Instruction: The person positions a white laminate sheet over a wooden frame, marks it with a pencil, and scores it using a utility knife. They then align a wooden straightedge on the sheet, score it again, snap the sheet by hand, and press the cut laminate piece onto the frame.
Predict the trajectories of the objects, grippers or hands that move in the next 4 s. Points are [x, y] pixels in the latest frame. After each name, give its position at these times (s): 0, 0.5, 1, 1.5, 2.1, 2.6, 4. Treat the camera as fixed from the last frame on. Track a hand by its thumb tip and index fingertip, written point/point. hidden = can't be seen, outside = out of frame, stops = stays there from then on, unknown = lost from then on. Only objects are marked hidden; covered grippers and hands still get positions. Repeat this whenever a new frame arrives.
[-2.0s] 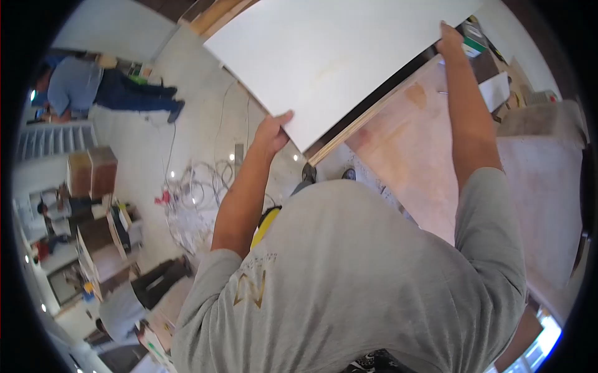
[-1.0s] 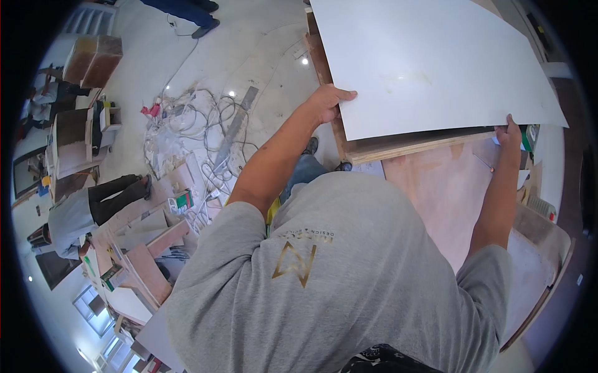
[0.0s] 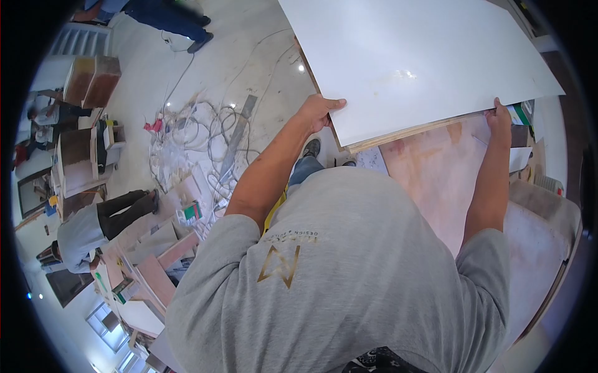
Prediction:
large white laminate sheet: [416, 61] [407, 54] [407, 39] [386, 2] [361, 19] [342, 40] [362, 35]
left hand: [345, 103]/[344, 99] [346, 97]/[347, 88] [319, 43]/[325, 45] [276, 7]/[275, 1] [275, 27]/[274, 24] [277, 30]/[275, 28] [315, 83]/[312, 79]
right hand: [496, 97]/[493, 96] [486, 89]/[483, 87] [477, 87]/[476, 91] [474, 60]/[465, 61] [424, 63]/[426, 68] [384, 66]/[415, 66] [384, 81]/[419, 68]

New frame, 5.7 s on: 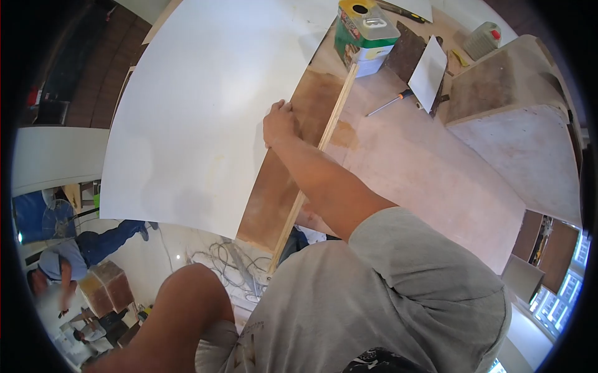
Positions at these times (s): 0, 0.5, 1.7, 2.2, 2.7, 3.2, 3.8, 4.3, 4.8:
large white laminate sheet: [210, 117] [215, 84] [215, 84] [215, 84] [215, 84] [213, 87] [206, 111] [215, 125] [250, 148]
yellow pencil: hidden [292, 67] [305, 64] [306, 64] [117, 122] [93, 114] hidden hidden hidden
right hand: [274, 136]/[280, 113] [279, 115]/[287, 94] [276, 107]/[284, 93] [275, 109]/[284, 93] [272, 125]/[288, 91] [271, 131]/[288, 92] [265, 117]/[290, 89] [272, 43]/[276, 38] outside

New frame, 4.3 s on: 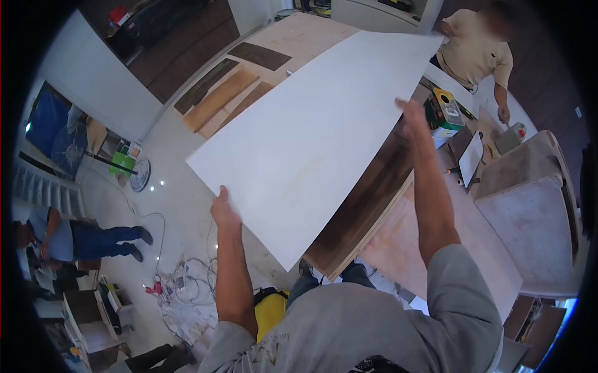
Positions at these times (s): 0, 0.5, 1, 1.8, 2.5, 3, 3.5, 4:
large white laminate sheet: [313, 140] [352, 167] [365, 184] [355, 182] [359, 180] [345, 184] [349, 169] [353, 165]
left hand: [222, 186]/[228, 185] [261, 214]/[267, 212] [269, 226]/[276, 224] [252, 211]/[251, 213] [248, 201]/[245, 204] [245, 201]/[243, 203] [246, 201]/[246, 202] [218, 168]/[213, 159]
right hand: [396, 100]/[396, 97] [448, 73]/[447, 74] [455, 106]/[455, 108] [438, 129]/[437, 134] [432, 136]/[435, 140] [416, 214]/[409, 211] [383, 231]/[379, 236] [372, 233]/[375, 234]

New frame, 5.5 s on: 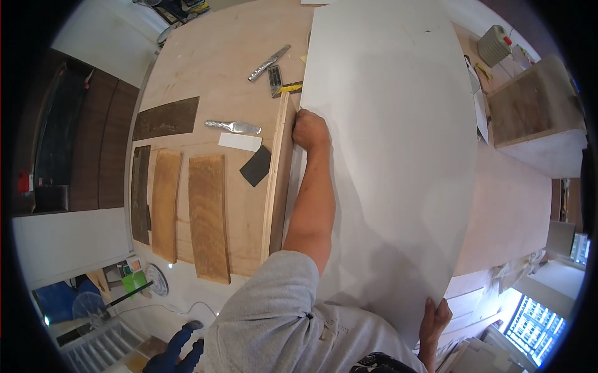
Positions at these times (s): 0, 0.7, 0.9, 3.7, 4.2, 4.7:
large white laminate sheet: [392, 154] [391, 142] [390, 142] hidden hidden [530, 255]

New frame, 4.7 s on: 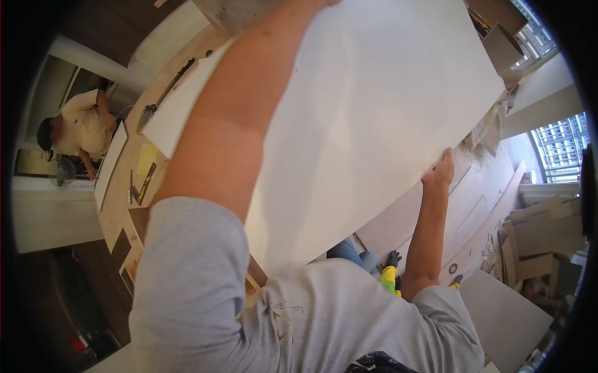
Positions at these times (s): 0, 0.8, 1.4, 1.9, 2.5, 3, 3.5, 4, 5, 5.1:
large white laminate sheet: [364, 121] [346, 133] [342, 128] [338, 128] [320, 156] [311, 160] [303, 162] [289, 165] [282, 155] [282, 155]
wooden frame with raised sides: [254, 275] [254, 275] [180, 266] [178, 261] [173, 263] [167, 261] [161, 268] [153, 276] [156, 245] [156, 245]
yellow pencil: hidden [178, 201] [178, 208] [178, 212] [173, 215] [168, 221] [163, 228] [164, 246] [173, 249] [174, 250]
small white and brown laminate offcuts: [210, 87] [210, 87] [210, 87] [210, 87] [210, 87] [210, 87] [210, 87] [210, 87] [200, 57] [188, 36]
left hand: [332, 2]/outside [197, 197]/[177, 196] [197, 208]/[191, 206] [195, 214]/[189, 213] [188, 217]/[184, 219] [182, 225]/[175, 222] [175, 230]/[170, 230] [182, 246]/[168, 243] [192, 247]/[173, 244] [193, 247]/[174, 244]
right hand: [449, 147]/[439, 140] [424, 143]/[423, 145] [420, 165]/[427, 153] [409, 166]/[414, 147] [368, 173]/[369, 183] [355, 178]/[357, 186] [345, 183]/[345, 193] [320, 175]/[353, 164] [204, 71]/[207, 70] [199, 48]/[201, 46]

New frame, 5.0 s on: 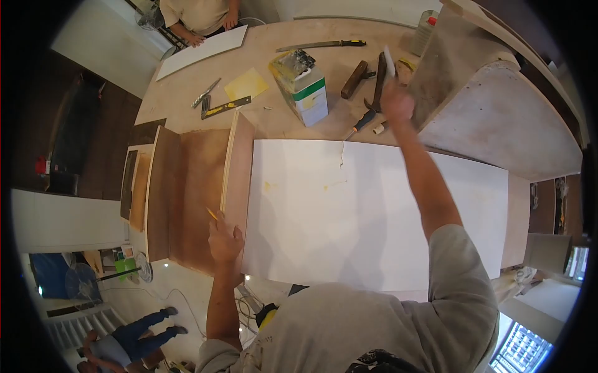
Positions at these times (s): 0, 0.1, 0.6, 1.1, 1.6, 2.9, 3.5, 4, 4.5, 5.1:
wooden frame with raised sides: [198, 196] [197, 195] [201, 193] [200, 191] [197, 188] [193, 204] [193, 222] stops
yellow pencil: [213, 214] [213, 215] [213, 213] [213, 213] [213, 213] [213, 217] hidden hidden [299, 284] hidden
small white and brown laminate offcuts: [389, 63] [395, 32] [364, 53] stops
orange and black screwdriver: [360, 125] [360, 125] [360, 125] [350, 128] [332, 108] [328, 119] hidden hidden hidden hidden
wooden-handled claw hammer: [378, 89] [378, 89] [378, 89] [358, 87] [341, 81] [341, 81] [341, 81] [341, 81] [341, 81] hidden
long wooden straightedge: hidden hidden hidden hidden hidden [483, 46] [462, 288] [462, 251] [398, 260] [345, 270]
left hand: [234, 227]/[218, 211] [235, 227]/[219, 211] [237, 228]/[219, 210] [237, 228]/[219, 208] [237, 228]/[219, 209] [236, 232]/[217, 215] [353, 265]/[346, 251] [430, 268]/[411, 261] [309, 301]/[295, 297] [295, 328]/[291, 329]
right hand: [387, 86]/[391, 89] [401, 60]/[404, 61] [384, 101]/[396, 99] [353, 105]/[360, 103] [333, 123]/[343, 115] [507, 52]/[491, 27] [370, 328]/[372, 289] [354, 313]/[351, 289] [463, 240]/[443, 223] [369, 246]/[363, 244]

